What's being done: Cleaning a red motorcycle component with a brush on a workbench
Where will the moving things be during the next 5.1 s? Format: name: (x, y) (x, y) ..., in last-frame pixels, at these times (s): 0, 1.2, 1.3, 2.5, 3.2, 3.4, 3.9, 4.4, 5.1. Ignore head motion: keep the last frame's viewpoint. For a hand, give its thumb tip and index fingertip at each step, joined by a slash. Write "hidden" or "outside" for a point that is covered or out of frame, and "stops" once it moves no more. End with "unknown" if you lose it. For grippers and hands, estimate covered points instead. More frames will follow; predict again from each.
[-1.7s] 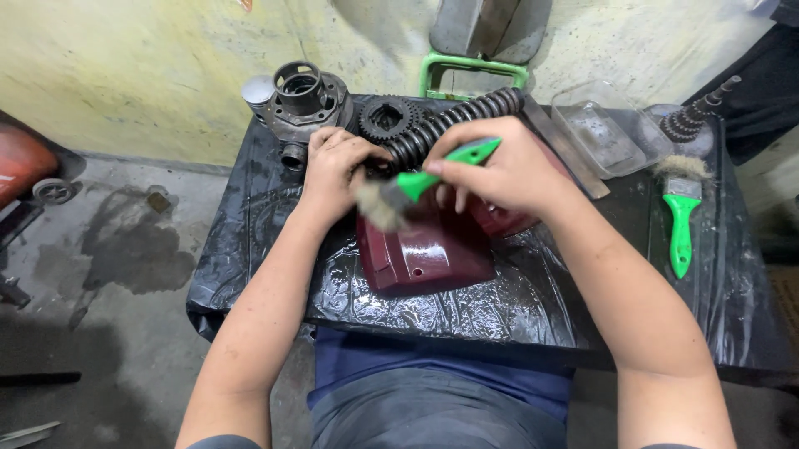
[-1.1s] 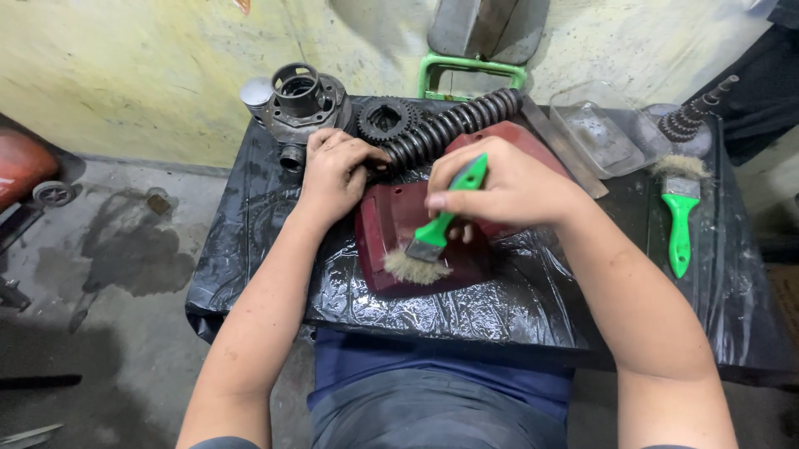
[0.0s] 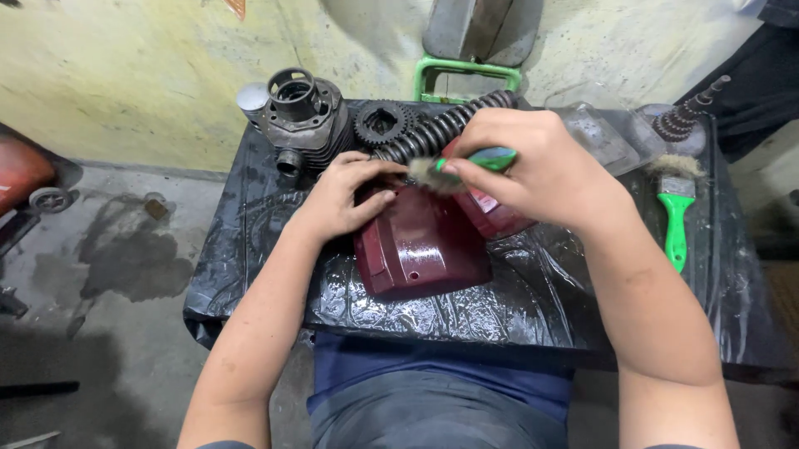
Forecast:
green-handled paintbrush: (459, 167) (486, 256) (473, 234) (475, 247) (453, 246) (471, 246) (443, 194) (438, 214) (432, 213)
dark red tail light cover: (419, 243) (406, 251) (406, 252) (410, 255) (405, 256) (404, 254) (402, 255) (400, 259) (399, 260)
left hand: (394, 194)/(406, 170) (380, 197)/(407, 179) (381, 186)/(404, 175) (381, 176)/(402, 176) (381, 173)/(404, 176) (379, 172)/(403, 177) (383, 176)/(402, 177) (391, 199)/(401, 182) (392, 206)/(400, 183)
right hand: (447, 160)/(451, 162) (474, 246)/(486, 254) (468, 207)/(471, 220) (438, 241)/(476, 244) (435, 229)/(454, 241) (447, 232)/(466, 235) (419, 192)/(440, 192) (403, 197)/(431, 207) (403, 197)/(431, 202)

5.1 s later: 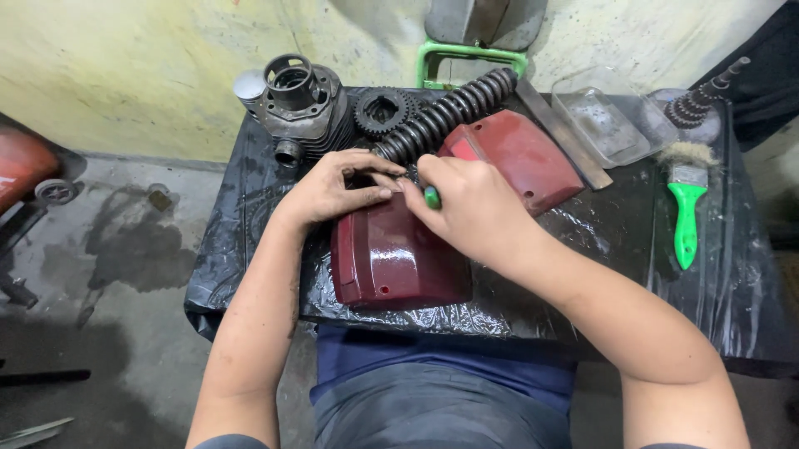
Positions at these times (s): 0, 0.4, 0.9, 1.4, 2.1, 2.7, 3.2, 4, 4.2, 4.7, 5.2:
green-handled paintbrush: (434, 202) (472, 204) (407, 216) (408, 220) (427, 165) (431, 153) (420, 177) (439, 158) (423, 182) (429, 170) (431, 163)
left hand: (393, 195)/(402, 171) (393, 183)/(405, 169) (365, 143)/(368, 140) (371, 145)/(378, 159) (328, 235)/(315, 106) (336, 248)/(298, 193) (369, 240)/(257, 194) (371, 159)/(394, 139) (318, 140)/(392, 133) (316, 121)/(354, 102) (349, 134)/(361, 119)
right hand: (404, 186)/(433, 191) (440, 188)/(477, 198) (397, 239)/(407, 217) (401, 213)/(392, 190) (428, 143)/(435, 138) (425, 135)/(427, 128) (421, 150)/(419, 143) (432, 140)/(434, 133) (417, 159)/(418, 150) (427, 152)/(432, 147) (424, 149)/(428, 147)

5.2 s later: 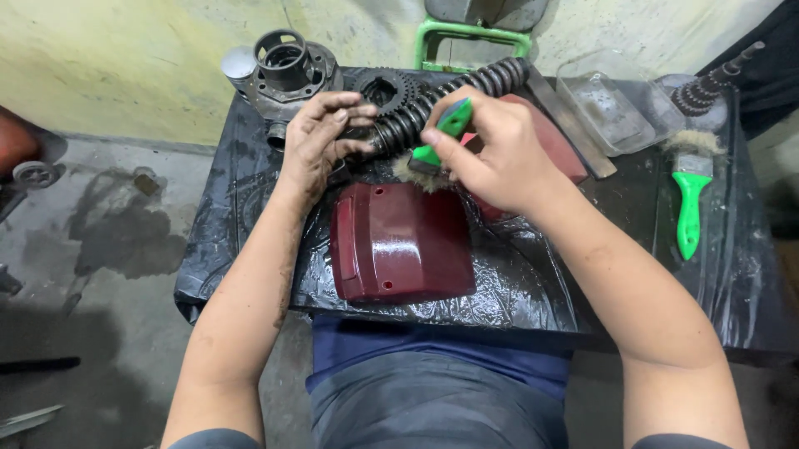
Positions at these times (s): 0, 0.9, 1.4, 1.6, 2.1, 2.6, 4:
green-handled paintbrush: (434, 147) (422, 191) (443, 146) (421, 198) (424, 172) (431, 159) (452, 120)
left hand: (346, 115)/(358, 99) (307, 92)/(358, 94) (304, 91)/(360, 96) (303, 91)/(361, 94) (305, 91)/(365, 92) (359, 130)/(375, 121) (372, 136)/(383, 124)
right hand: (428, 132)/(432, 129) (426, 165)/(427, 161) (440, 121)/(444, 120) (422, 171)/(420, 168) (423, 150)/(425, 149) (431, 137)/(433, 137) (451, 99)/(452, 93)

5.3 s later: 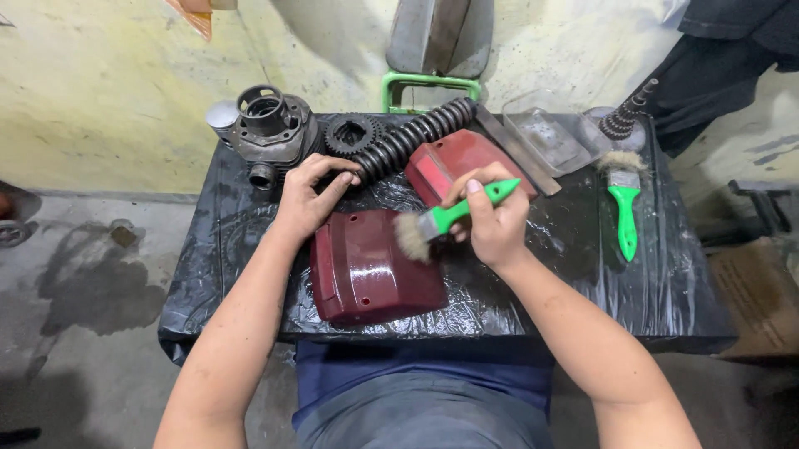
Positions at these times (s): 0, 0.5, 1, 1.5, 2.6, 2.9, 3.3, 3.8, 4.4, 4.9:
green-handled paintbrush: (449, 215) (436, 222) (434, 214) (439, 217) (439, 210) (447, 209) (442, 223) (438, 220) (432, 217) (450, 203)
right hand: (475, 176)/(467, 192) (472, 178)/(457, 194) (467, 174)/(455, 185) (474, 178)/(464, 186) (469, 184)/(461, 191) (477, 174)/(469, 178) (484, 199)/(468, 206) (483, 192)/(463, 202) (475, 181)/(458, 190) (482, 177)/(472, 184)

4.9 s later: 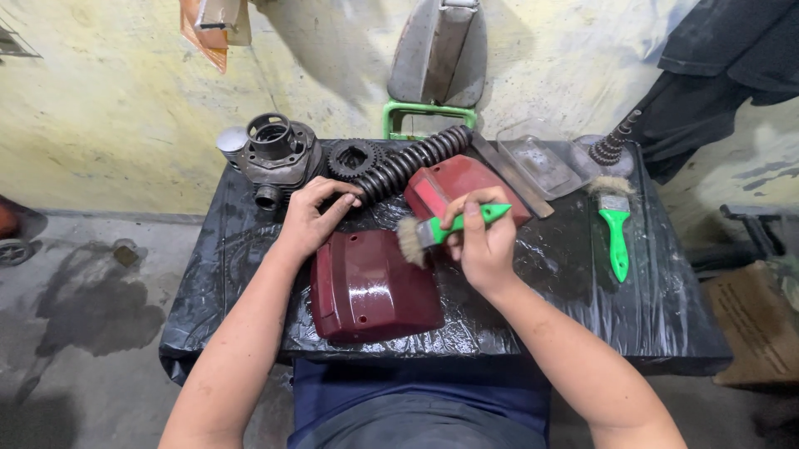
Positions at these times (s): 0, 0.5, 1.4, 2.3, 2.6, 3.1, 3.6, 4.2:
green-handled paintbrush: (447, 224) (410, 239) (396, 262) (396, 267) (419, 216) (404, 272) (404, 227) (408, 226)
right hand: (476, 200)/(468, 206) (431, 221)/(430, 208) (421, 244)/(414, 246) (426, 235)/(414, 235) (443, 210)/(438, 206) (440, 227)/(427, 234) (438, 221)/(430, 220) (447, 207)/(437, 205)

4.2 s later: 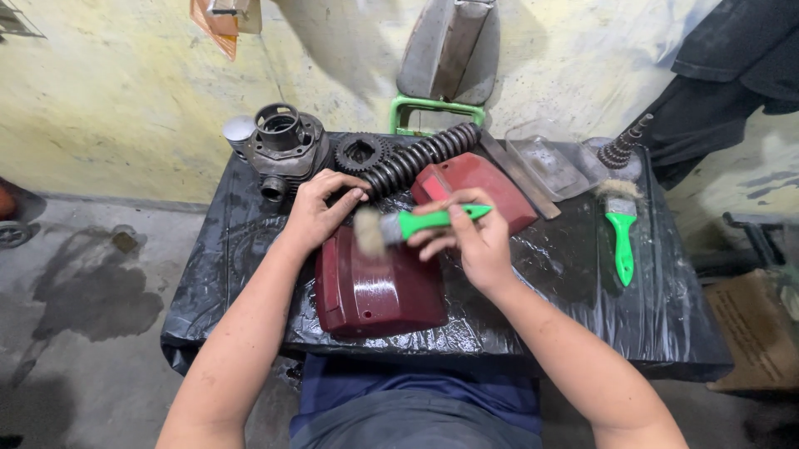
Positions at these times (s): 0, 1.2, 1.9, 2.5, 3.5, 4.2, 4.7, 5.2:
green-handled paintbrush: (417, 222) (455, 246) (439, 232) (450, 246) (409, 260) (405, 257) (430, 229) (419, 274)
right hand: (457, 205)/(447, 201) (478, 220)/(464, 233) (450, 228)/(447, 224) (464, 239)/(455, 242) (433, 247)/(412, 247) (426, 254)/(409, 249) (434, 236)/(429, 226) (437, 241)/(423, 259)

